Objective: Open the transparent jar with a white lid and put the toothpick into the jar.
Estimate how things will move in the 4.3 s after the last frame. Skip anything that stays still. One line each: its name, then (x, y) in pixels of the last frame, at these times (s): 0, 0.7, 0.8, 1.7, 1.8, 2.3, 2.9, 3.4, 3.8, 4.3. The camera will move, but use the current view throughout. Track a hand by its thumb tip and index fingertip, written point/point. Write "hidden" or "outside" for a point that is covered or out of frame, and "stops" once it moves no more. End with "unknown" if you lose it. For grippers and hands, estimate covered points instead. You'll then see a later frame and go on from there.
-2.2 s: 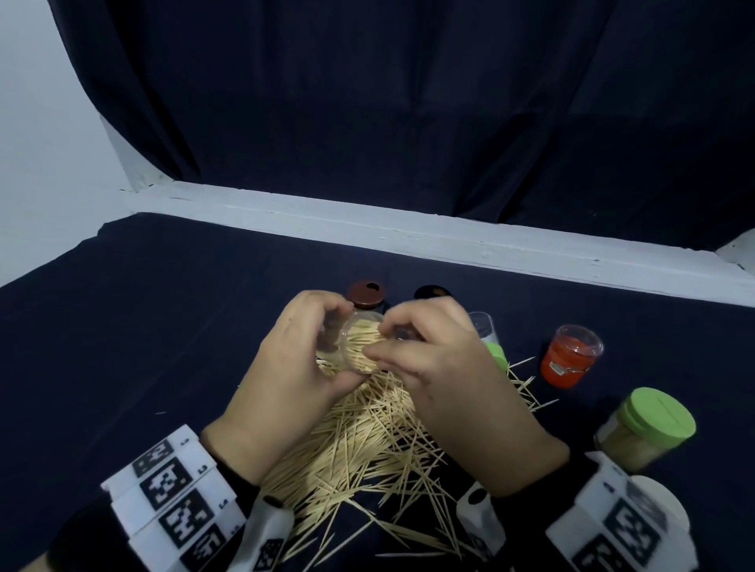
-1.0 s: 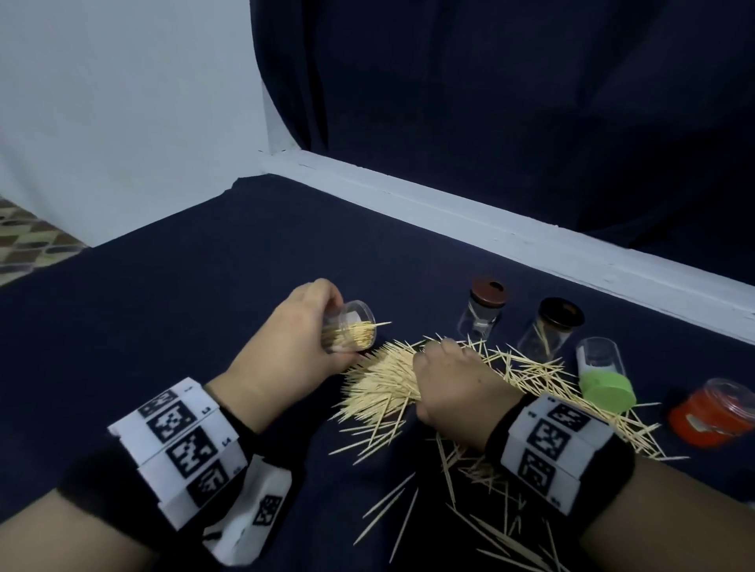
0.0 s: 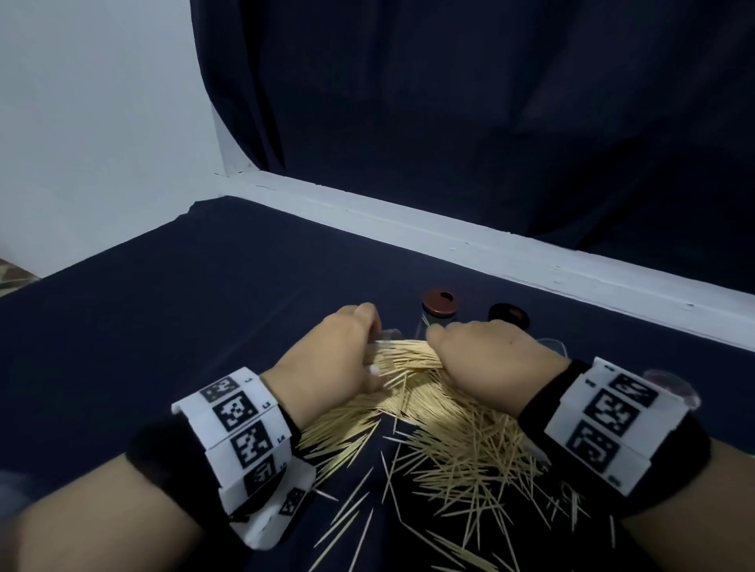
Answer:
transparent jar: (380, 351) (388, 361) (387, 360) (393, 343) (395, 344) (398, 343) (406, 335) (410, 342) (410, 336) (405, 338)
bunch of toothpicks: (409, 356) (430, 352) (432, 351) (426, 332) (421, 331) (417, 331) (429, 328) (422, 336) (428, 333) (425, 339)
left hand: (385, 376)/(380, 335) (418, 391)/(394, 338) (416, 388)/(394, 338) (426, 374)/(398, 328) (428, 376)/(403, 329) (428, 376)/(401, 327) (433, 364)/(413, 322) (440, 369)/(425, 320) (436, 365)/(417, 316) (427, 365)/(414, 318)
right hand: (449, 349)/(435, 342) (436, 395)/(411, 304) (436, 376)/(420, 328) (442, 340)/(443, 293) (439, 334)/(436, 308) (435, 331)/(430, 315) (412, 330)/(424, 274) (429, 332)/(405, 300) (444, 336)/(442, 318) (416, 362)/(397, 325)

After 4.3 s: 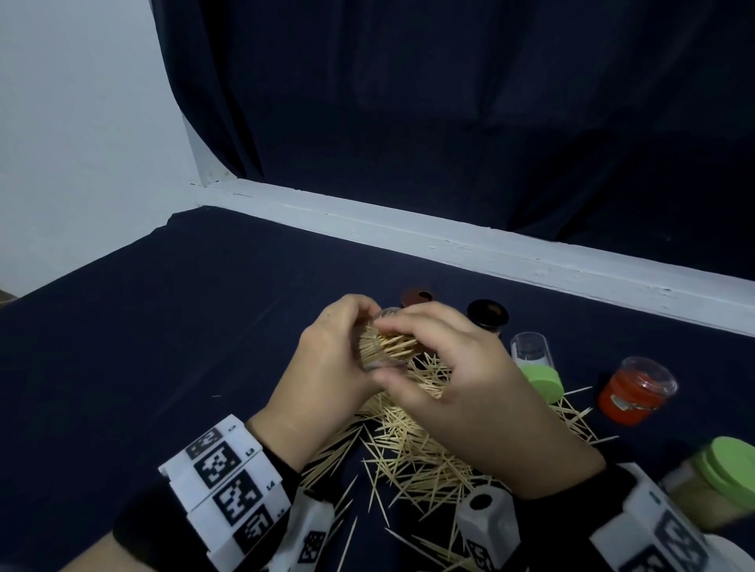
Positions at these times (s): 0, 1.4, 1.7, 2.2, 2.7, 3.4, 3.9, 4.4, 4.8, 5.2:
transparent jar: (380, 341) (381, 337) (377, 333) (376, 333) (376, 337) (382, 341) (380, 340) (334, 338) (319, 334) (315, 331)
left hand: (403, 367)/(387, 321) (408, 368)/(390, 307) (411, 359)/(386, 301) (404, 363)/(384, 305) (407, 365)/(389, 308) (409, 368)/(392, 307) (404, 371)/(389, 310) (358, 371)/(338, 316) (346, 368)/(323, 312) (338, 361)/(313, 309)
right hand: (387, 365)/(366, 329) (416, 329)/(408, 323) (402, 328)/(393, 325) (408, 331)/(397, 321) (399, 347)/(382, 333) (399, 334)/(390, 323) (407, 325)/(392, 316) outside (430, 530)/(431, 534) (367, 492)/(339, 474)

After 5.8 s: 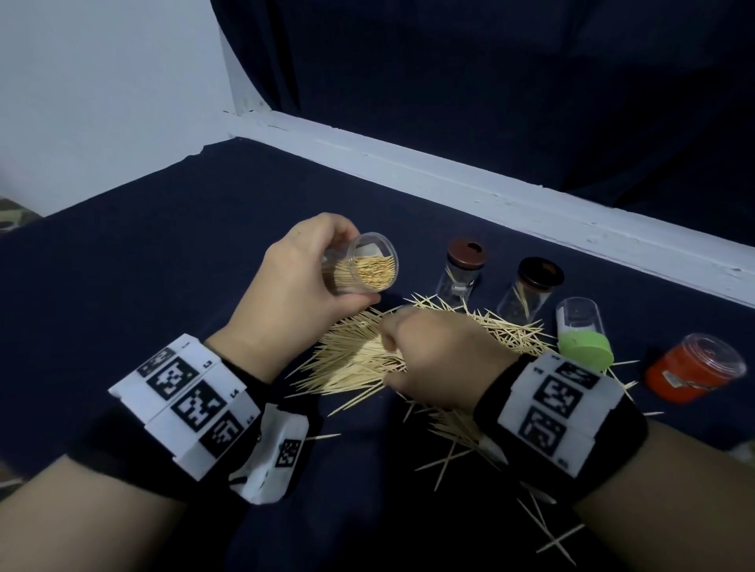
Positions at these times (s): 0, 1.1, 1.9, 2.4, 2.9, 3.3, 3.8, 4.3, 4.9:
transparent jar: (360, 265) (361, 274) (378, 289) (396, 304) (402, 307) (396, 298) (404, 305) (406, 307) (411, 310)
bunch of toothpicks: hidden (388, 304) (419, 288) (419, 298) (435, 297) (430, 293) (438, 302) (437, 303) (441, 307)
left hand: (379, 300)/(358, 243) (376, 301)/(360, 253) (390, 314)/(381, 271) (409, 334)/(404, 278) (421, 334)/(415, 282) (414, 331)/(409, 276) (422, 337)/(421, 280) (422, 339)/(423, 283) (431, 344)/(431, 284)
right hand: (381, 363)/(381, 337) (415, 335)/(406, 327) (462, 307)/(460, 310) (433, 311)/(410, 236) (428, 304)/(414, 284) (447, 295)/(443, 284) (458, 299)/(443, 283) (456, 296)/(439, 285) (455, 289)/(449, 282)

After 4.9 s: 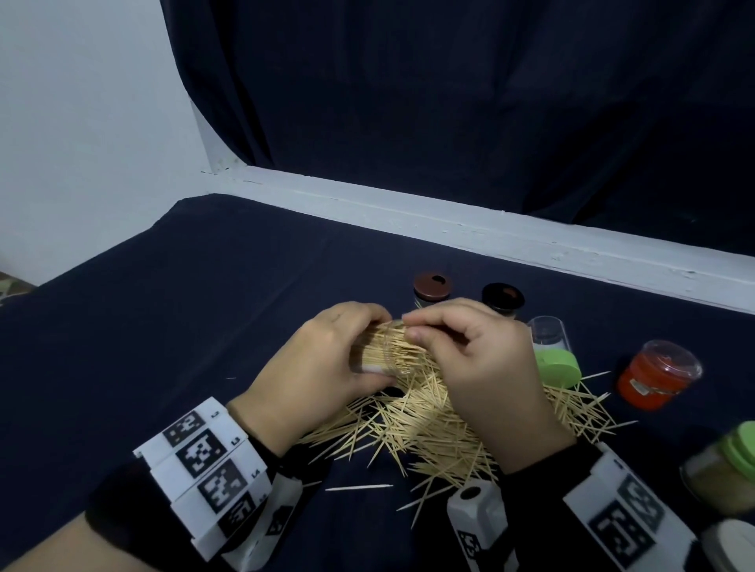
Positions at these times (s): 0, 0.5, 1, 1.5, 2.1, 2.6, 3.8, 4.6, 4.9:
transparent jar: (376, 350) (369, 339) (367, 337) (371, 334) (366, 335) (360, 337) (278, 333) (296, 339) (331, 339)
bunch of toothpicks: (400, 347) (388, 337) (386, 333) hidden hidden hidden hidden hidden hidden
bunch of toothpicks: hidden hidden hidden hidden hidden hidden hidden (369, 312) (373, 335)
left hand: (399, 381)/(393, 323) (395, 375)/(384, 317) (389, 368)/(383, 312) (389, 366)/(381, 309) (395, 366)/(383, 306) (392, 361)/(383, 304) (292, 362)/(279, 310) (312, 365)/(299, 316) (350, 368)/(339, 317)
right hand: (412, 328)/(404, 322) (403, 332)/(389, 326) (386, 342)/(395, 330) (397, 314)/(397, 312) (386, 338)/(378, 337) (375, 340)/(368, 339) (339, 399)/(339, 364) (407, 326)/(404, 328) (425, 340)/(411, 340)

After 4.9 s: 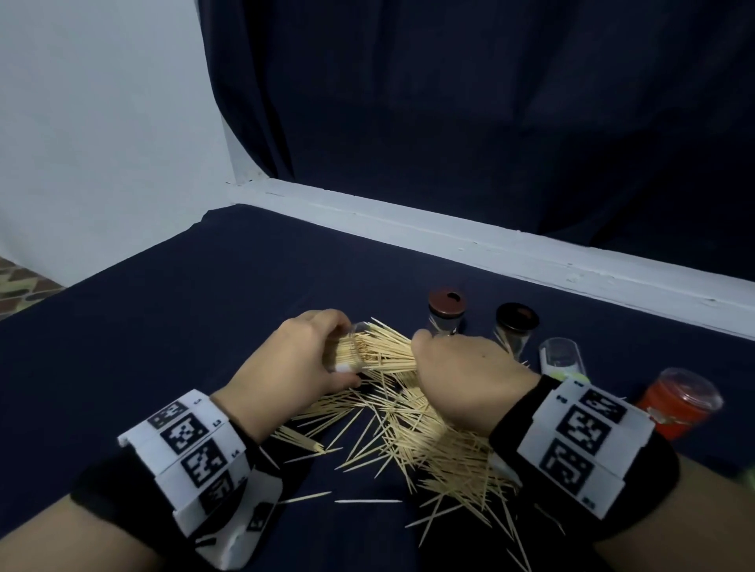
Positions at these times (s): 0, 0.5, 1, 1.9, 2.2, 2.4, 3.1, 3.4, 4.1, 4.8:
transparent jar: (347, 350) (388, 366) (393, 362) (394, 353) (390, 350) (392, 351) (396, 353) (388, 344) (388, 340) (386, 337)
bunch of toothpicks: (388, 349) (405, 361) (435, 360) (434, 350) (438, 346) (429, 346) (432, 344) (437, 334) (417, 326) (419, 325)
left hand: (365, 380)/(355, 329) (395, 383)/(402, 337) (414, 397)/(404, 341) (414, 386)/(409, 326) (413, 383)/(406, 324) (416, 386)/(408, 327) (424, 389)/(413, 327) (421, 381)/(407, 318) (424, 367)/(408, 313) (421, 368)/(403, 308)
right hand: (439, 356)/(426, 355) (443, 357)/(423, 347) (431, 354)/(427, 341) (440, 343)/(432, 337) (426, 364)/(437, 301) (435, 361)/(423, 335) (442, 342)/(431, 323) (433, 349)/(445, 306) (415, 333)/(404, 278) (456, 321)/(439, 278)

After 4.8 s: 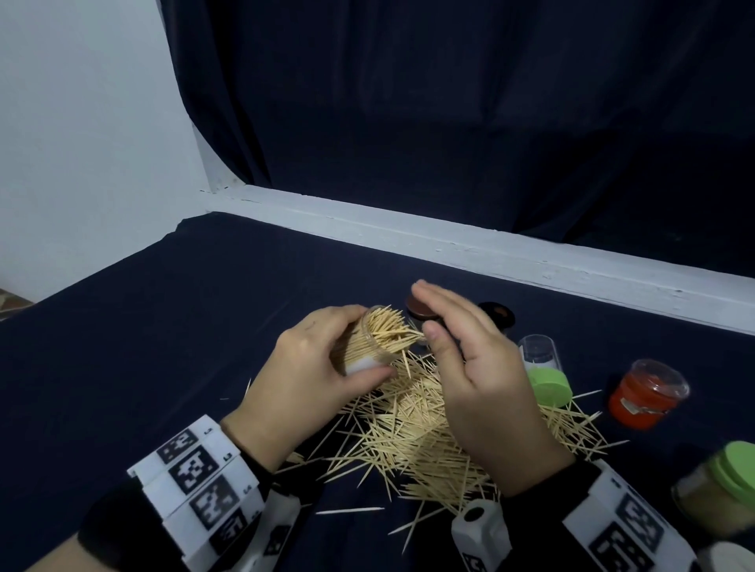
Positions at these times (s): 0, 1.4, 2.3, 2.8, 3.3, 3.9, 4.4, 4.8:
transparent jar: (360, 343) (372, 358) (371, 347) (370, 349) (363, 339) (363, 342) (306, 334) (320, 345)
bunch of toothpicks: (393, 330) (399, 353) (394, 344) (394, 346) hidden hidden hidden hidden
left hand: (396, 374)/(377, 313) (406, 394)/(390, 329) (401, 380)/(386, 321) (403, 380)/(385, 319) (383, 366)/(367, 309) (392, 365)/(375, 307) (332, 366)/(310, 307) (339, 374)/(324, 323)
right hand: (428, 325)/(409, 282) (412, 350)/(394, 349) (398, 345)/(388, 332) (401, 341)/(388, 337) (404, 328)/(397, 326) (385, 338)/(371, 333) (387, 422)/(418, 391) (407, 414)/(410, 381)

